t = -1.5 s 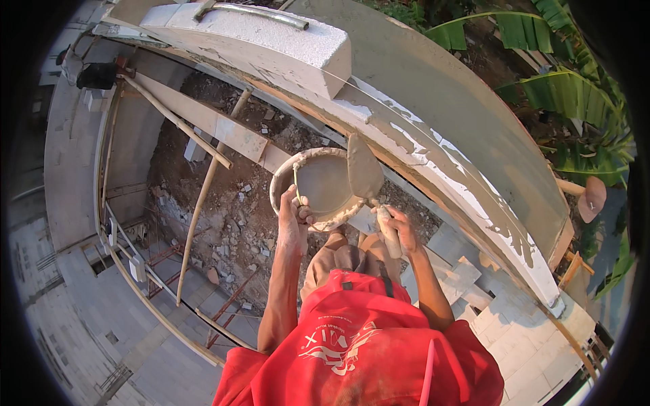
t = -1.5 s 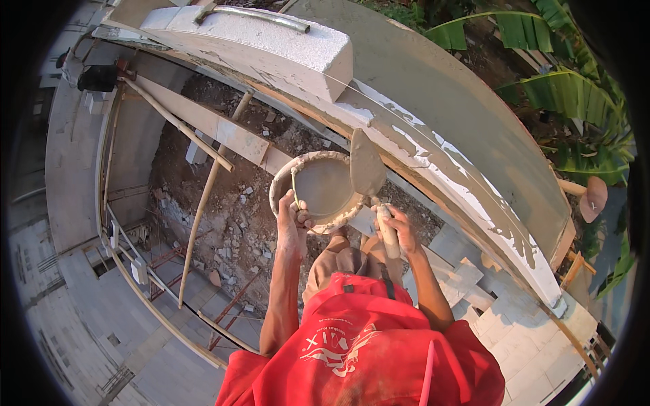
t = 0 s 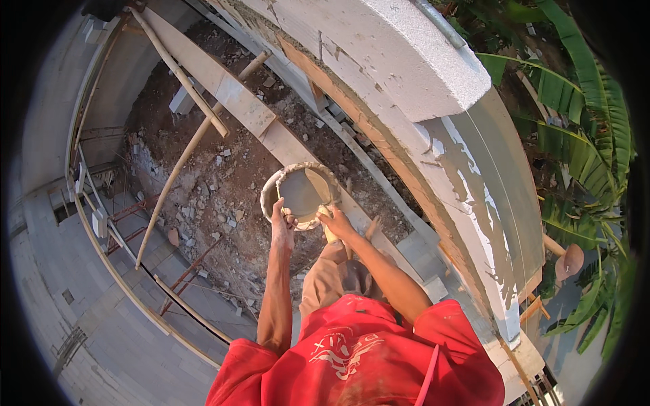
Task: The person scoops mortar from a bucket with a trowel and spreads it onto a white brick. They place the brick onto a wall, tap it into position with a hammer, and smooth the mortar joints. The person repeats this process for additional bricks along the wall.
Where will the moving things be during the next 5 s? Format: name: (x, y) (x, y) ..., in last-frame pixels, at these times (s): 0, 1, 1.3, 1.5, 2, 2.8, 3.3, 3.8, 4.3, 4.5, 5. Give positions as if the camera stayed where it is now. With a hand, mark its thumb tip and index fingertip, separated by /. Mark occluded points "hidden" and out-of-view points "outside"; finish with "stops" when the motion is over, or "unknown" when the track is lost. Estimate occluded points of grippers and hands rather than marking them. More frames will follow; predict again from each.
mortar bucket: (302, 196) (303, 169) (305, 169) (310, 173) stops
wooden-handled trowel: (324, 209) (313, 176) stops
white aerated concrete brick: hidden hidden hidden (365, 343) (365, 343) (365, 343) (365, 343) (365, 343) (368, 346) (367, 350) (362, 357)
left hand: (279, 197)/(287, 209) (307, 179)/(300, 183) (305, 178)/(299, 179) (311, 179)/(312, 169) (431, 229)/(435, 221) (455, 279)/(451, 274) (448, 344)/(447, 338) (398, 361)/(400, 355) (384, 366)/(388, 361) (376, 369)/(384, 366) (369, 366)/(362, 376)
right hand: (316, 214)/(330, 201) (400, 308)/(397, 307) (393, 302)/(391, 305) (389, 306)/(390, 307) (378, 320)/(373, 318) (372, 323)/(365, 320) (372, 337)/(371, 331) (345, 338)/(340, 327) (342, 337)/(342, 329) (342, 349)/(335, 340) (357, 355)/(347, 364)

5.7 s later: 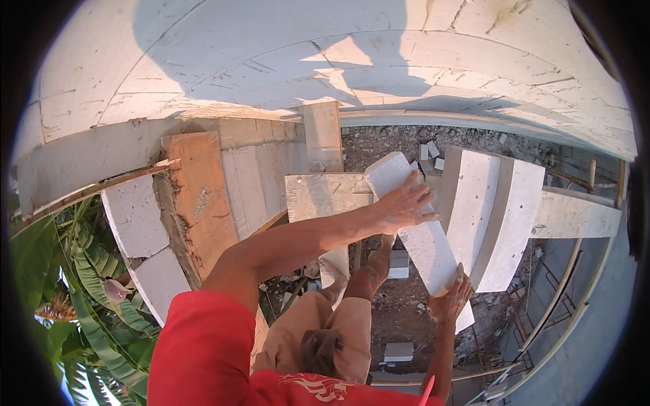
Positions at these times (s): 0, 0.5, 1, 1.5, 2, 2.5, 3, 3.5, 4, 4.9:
white aerated concrete brick: (421, 239) (263, 334) (232, 370) outside outside outside outside outside outside (239, 404)
left hand: (408, 217)/(441, 212) (239, 354)/(218, 333) (236, 393)/(208, 383) outside outside outside outside outside outside outside
right hand: (436, 290)/(462, 264) (305, 364)/(259, 348) (222, 384)/(204, 377) outside outside outside outside outside outside (210, 385)/(209, 379)

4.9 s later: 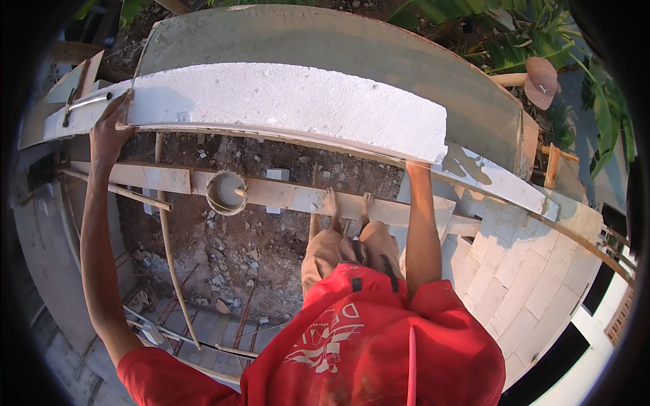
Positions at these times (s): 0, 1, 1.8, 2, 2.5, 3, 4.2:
white aerated concrete brick: (289, 105) (300, 117) (303, 119) (302, 120) (281, 110) (285, 106) (207, 106)
left hand: (130, 127)/(131, 91) (123, 129)/(126, 97) (118, 129)/(122, 100) (125, 131)/(125, 98) (124, 124)/(145, 76) (125, 121)/(145, 74) (123, 129)/(135, 85)
right hand: (428, 122)/(419, 108) (431, 134)/(418, 117) (447, 119)/(420, 95) (445, 117)/(417, 95) (449, 115)/(417, 98) (447, 109)/(423, 94) (244, 123)/(253, 112)

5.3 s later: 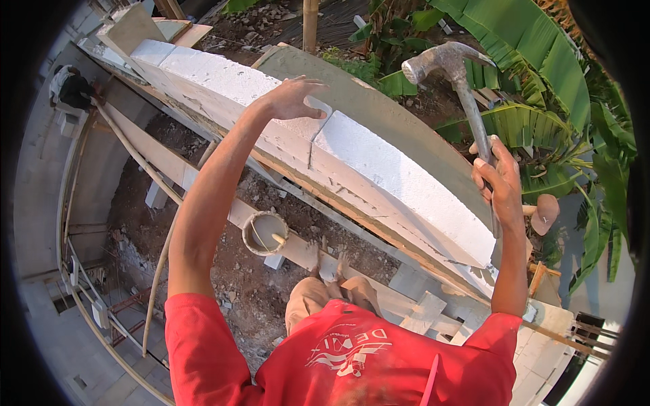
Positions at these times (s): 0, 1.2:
metal claw hammer: (472, 117) (386, 162)
left hand: (323, 115)/(325, 86) (307, 129)/(320, 111)
right hand: (480, 155)/(469, 154) (413, 187)/(408, 166)

